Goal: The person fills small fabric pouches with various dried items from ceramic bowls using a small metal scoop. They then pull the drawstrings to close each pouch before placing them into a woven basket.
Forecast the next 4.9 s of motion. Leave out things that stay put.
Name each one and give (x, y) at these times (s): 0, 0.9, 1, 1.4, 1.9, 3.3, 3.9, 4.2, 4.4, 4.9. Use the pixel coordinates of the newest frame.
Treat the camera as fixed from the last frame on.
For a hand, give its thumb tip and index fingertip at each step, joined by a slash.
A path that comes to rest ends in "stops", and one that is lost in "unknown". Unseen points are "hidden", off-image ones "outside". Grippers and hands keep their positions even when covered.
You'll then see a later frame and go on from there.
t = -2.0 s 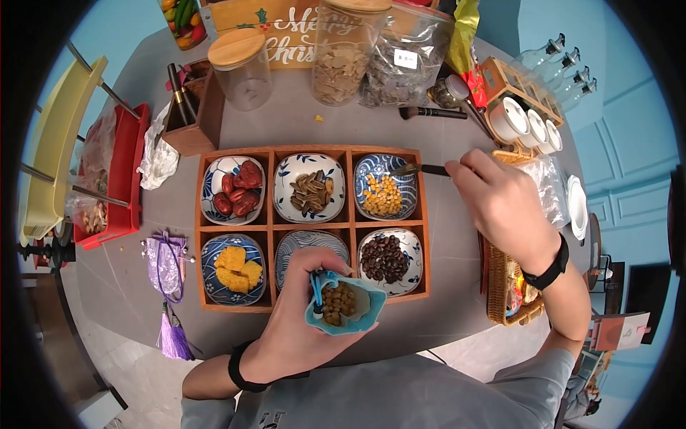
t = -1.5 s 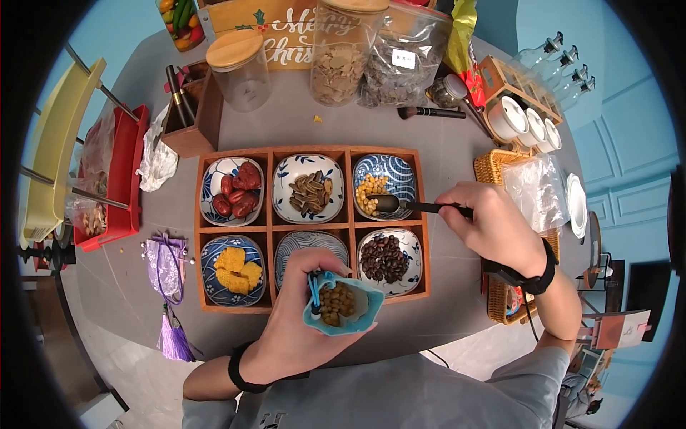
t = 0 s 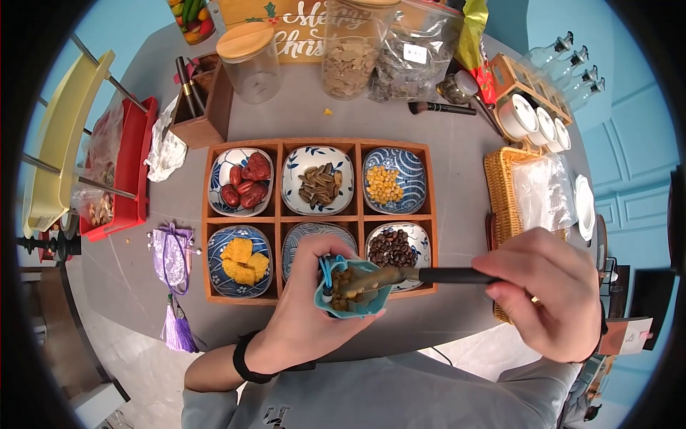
small gold scoop with black handle: (434, 276) (422, 181) (432, 172) (433, 196) (420, 193) (506, 226) (462, 219) (453, 219) (451, 231) (451, 231)
teal drawstring pouch with blue tassel: (349, 287) (349, 291) (349, 291) (347, 292) (344, 294) (334, 309) (283, 365) (265, 366) (261, 363) (277, 358)
left hand: (375, 315)/(347, 253) (373, 318)/(345, 255) (375, 317)/(345, 255) (375, 318)/(344, 256) (370, 314)/(342, 255) (363, 331)/(333, 273) (326, 381)/(286, 335) (306, 382)/(264, 337) (300, 380)/(258, 336) (311, 375)/(269, 333)
right hand: (494, 284)/(491, 265) (464, 192)/(447, 173) (472, 187)/(455, 170) (466, 208)/(451, 195) (454, 197)/(441, 193) (527, 266)/(531, 246) (469, 256)/(470, 249) (453, 256)/(460, 245) (467, 269)/(480, 265) (290, 370)/(284, 342)

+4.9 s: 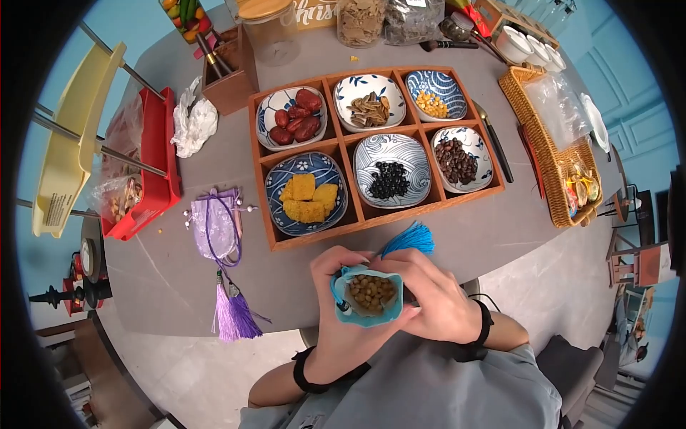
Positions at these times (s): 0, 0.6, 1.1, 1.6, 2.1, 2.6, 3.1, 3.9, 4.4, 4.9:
teal drawstring pouch with blue tassel: (369, 295) (385, 297) (383, 295) (380, 291) (379, 277) (388, 283) (399, 302) (637, 134) (585, 119) (581, 136)
left hand: (411, 308)/(357, 260) (376, 314)/(367, 274) (343, 310)/(352, 276) (342, 303)/(332, 291) (303, 305)/(293, 303) (390, 330)/(379, 328) (367, 296)/(370, 318) (379, 319)/(396, 251) (390, 333)/(407, 293) (409, 345)/(413, 305)
right hand: (383, 312)/(377, 268) (396, 294)/(392, 266) (398, 290)/(392, 269) (414, 287)/(420, 271) (450, 256)/(457, 255) (410, 298)/(422, 285) (418, 323)/(388, 270) (598, 157)/(590, 101) (574, 129)/(585, 121) (575, 153)/(585, 143)

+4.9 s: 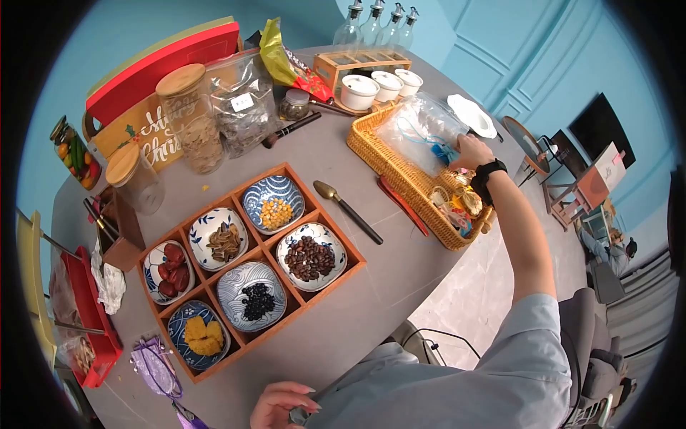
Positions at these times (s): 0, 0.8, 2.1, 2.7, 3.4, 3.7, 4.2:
small gold scoop with black handle: (348, 210) (348, 210) (348, 210) (348, 210) (346, 203) (352, 157) (237, 206)
lavender drawstring pouch with purple tassel: (155, 367) (155, 367) (279, 405) (288, 412) (203, 383) (133, 387) (192, 312)
left hand: outside/(305, 399) (165, 397)/(150, 384) outside outside/(247, 386) (245, 412)/(169, 349) (157, 382)/(103, 345) (192, 327)/(151, 288)
right hand: (452, 165)/(461, 149) (436, 135)/(442, 139) (305, 411)/(284, 415) (312, 412)/(283, 414) (366, 222)/(373, 211) (381, 174)/(383, 168) (267, 204)/(267, 194)

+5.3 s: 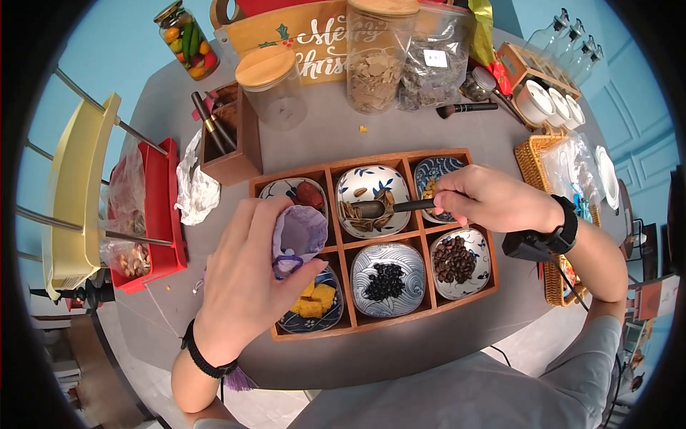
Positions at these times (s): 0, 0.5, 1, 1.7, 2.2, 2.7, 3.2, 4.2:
small gold scoop with black handle: (405, 206) (432, 187) (422, 178) (418, 208) (410, 209) (430, 184) (384, 199) (414, 182)
lavender drawstring pouch with purple tassel: (299, 238) (319, 229) (320, 230) (318, 232) (318, 230) (319, 229) (322, 225) (315, 228)
left hand: (309, 265)/(288, 204) (325, 258)/(310, 197) (326, 257)/(313, 197) (324, 258)/(310, 197) (324, 257)/(310, 197) (325, 257)/(312, 197) (329, 255)/(316, 195) (326, 257)/(310, 196)
right hand: (443, 198)/(448, 211) (482, 188)/(480, 191) (481, 195)/(474, 173) (454, 204)/(459, 205) (442, 196)/(449, 211) (468, 179)/(469, 191) (458, 194)/(443, 175) (456, 193)/(449, 179)

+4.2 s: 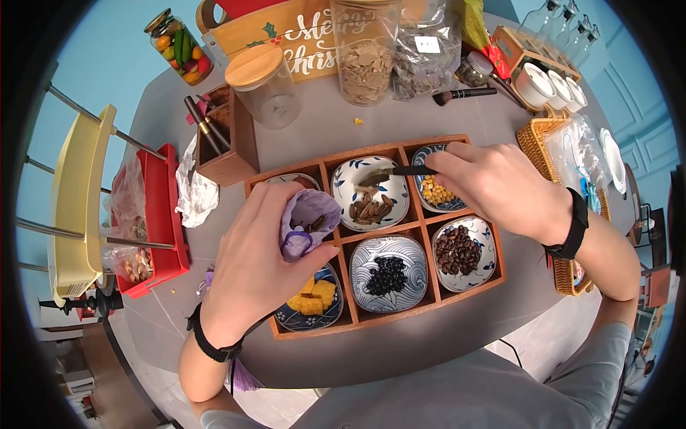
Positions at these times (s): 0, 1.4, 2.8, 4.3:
small gold scoop with black handle: (408, 171) (407, 190) (415, 176) (406, 193)
left hand: (322, 252)/(301, 191) (317, 254)/(295, 195) (315, 257)/(290, 196) (311, 257)/(289, 200)
right hand: (454, 179)/(445, 165) (441, 177)/(443, 188) (462, 194)/(461, 182) (442, 176)/(448, 190)

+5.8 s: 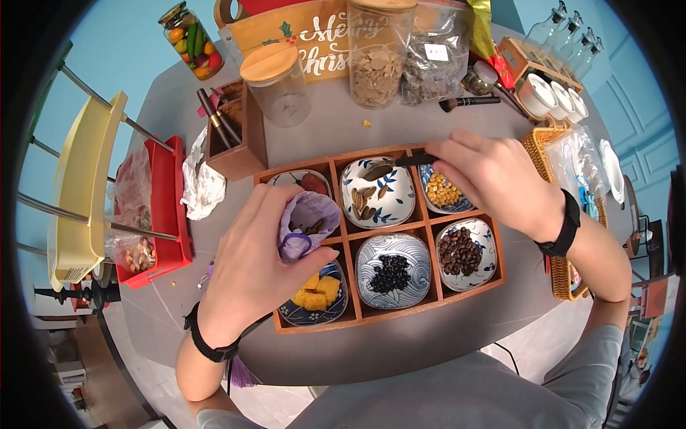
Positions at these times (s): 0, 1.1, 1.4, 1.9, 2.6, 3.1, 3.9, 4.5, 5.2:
small gold scoop with black handle: (409, 161) (413, 197) (427, 183) (421, 157) (416, 194) (414, 199) (408, 189) (428, 166) (417, 145)
right hand: (449, 169)/(445, 157) (447, 185)/(442, 187) (462, 169)/(462, 179) (469, 165)/(458, 148) (449, 185)/(447, 185) (446, 183)/(458, 194) (439, 173)/(434, 175) (462, 152)/(454, 157) (476, 159)/(465, 145)

